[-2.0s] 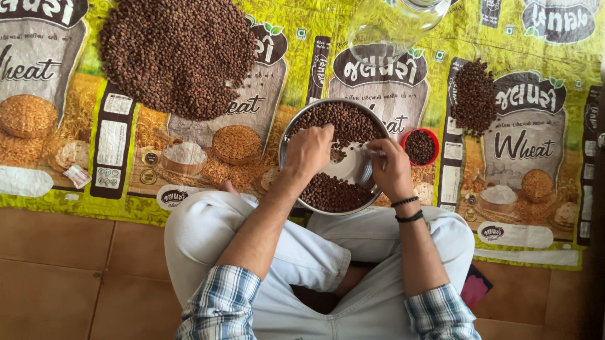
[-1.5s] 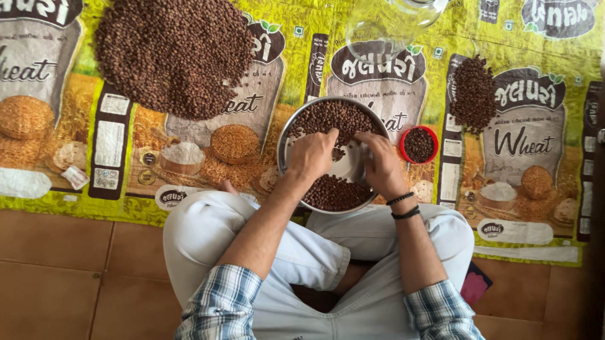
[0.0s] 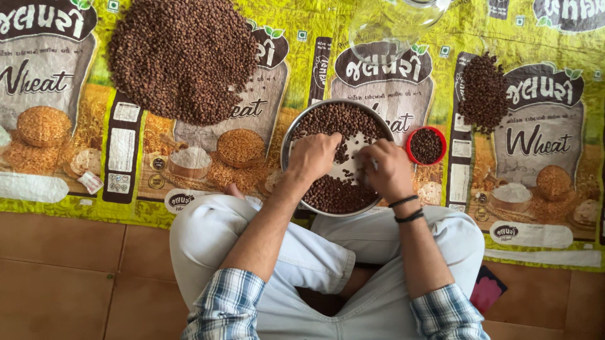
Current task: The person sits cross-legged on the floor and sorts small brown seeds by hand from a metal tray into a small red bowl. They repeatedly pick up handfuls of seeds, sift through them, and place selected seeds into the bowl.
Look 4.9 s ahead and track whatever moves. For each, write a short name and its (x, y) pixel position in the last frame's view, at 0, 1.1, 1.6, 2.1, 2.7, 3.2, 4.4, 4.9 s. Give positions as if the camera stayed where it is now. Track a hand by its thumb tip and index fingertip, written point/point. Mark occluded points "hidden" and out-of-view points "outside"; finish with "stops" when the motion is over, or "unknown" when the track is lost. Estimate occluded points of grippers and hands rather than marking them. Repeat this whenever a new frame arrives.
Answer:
small bunch of brown seeds: (341, 154) (349, 166) (350, 165) (350, 165) (349, 166) (350, 166) (336, 150) (336, 150)
left hand: (328, 143)/(331, 146) (335, 154)/(341, 155) (343, 138)/(340, 146) (342, 148)/(340, 149) (334, 151)/(338, 150) (345, 139)/(343, 143) (321, 141)/(326, 125) (323, 142)/(330, 130)
right hand: (365, 157)/(362, 154) (380, 157)/(380, 154) (377, 161)/(375, 158) (381, 157)/(379, 153) (368, 151)/(368, 150) (400, 145)/(400, 147) (354, 142)/(351, 138) (359, 143)/(358, 141)

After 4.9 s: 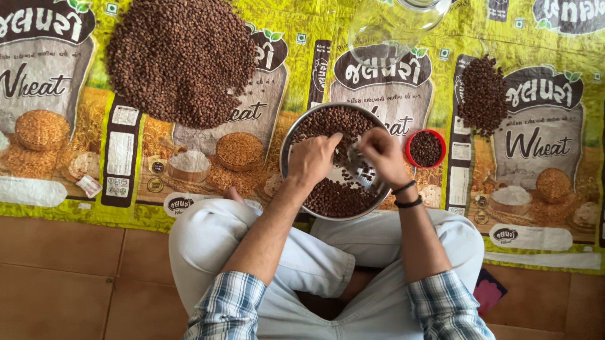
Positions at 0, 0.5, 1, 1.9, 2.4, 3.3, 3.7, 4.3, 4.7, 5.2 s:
small bunch of brown seeds: (341, 154) (342, 152) (343, 154) (340, 155) (340, 156) (344, 158) (343, 157) (353, 169) (363, 166) (369, 174)
left hand: (328, 145)/(335, 134) (325, 142)/(329, 135) (327, 141)/(333, 139) (332, 135)/(330, 140) (330, 143)/(328, 143) (328, 153)/(331, 148) (329, 129)/(326, 135) (347, 140)/(360, 161) (360, 143)/(356, 155) (354, 165)/(359, 167)
right hand: (364, 147)/(364, 145) (356, 146)/(354, 139) (360, 144)/(356, 138) (360, 147)/(357, 142) (352, 155)/(349, 152) (355, 160)/(352, 156) (353, 163)/(354, 160) (369, 160)/(362, 154) (386, 146)/(381, 142) (395, 180)/(384, 172)

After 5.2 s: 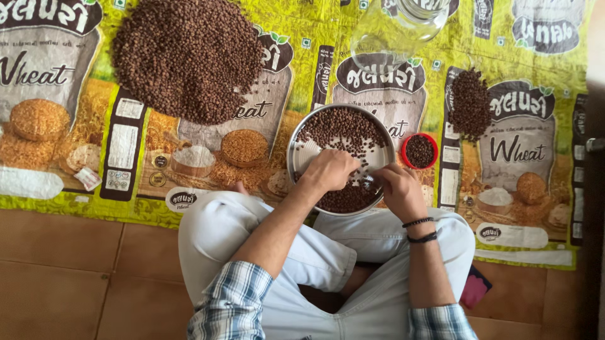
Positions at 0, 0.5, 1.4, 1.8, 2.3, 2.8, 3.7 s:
small bunch of brown seeds: (357, 177) (361, 181) (368, 177) (374, 171) (363, 166) (354, 169) (358, 145)
left hand: (343, 168)/(347, 170) (355, 172)/(355, 169) (358, 165)/(364, 164) (359, 165)/(365, 162) (367, 118)/(366, 127) (376, 124)/(370, 134) (345, 138)/(346, 136)
right hand: (384, 181)/(374, 173) (378, 181)/(365, 171) (387, 175)/(375, 169) (385, 174)/(379, 158) (375, 167)/(370, 150) (364, 169)/(356, 156) (374, 158)/(361, 141)

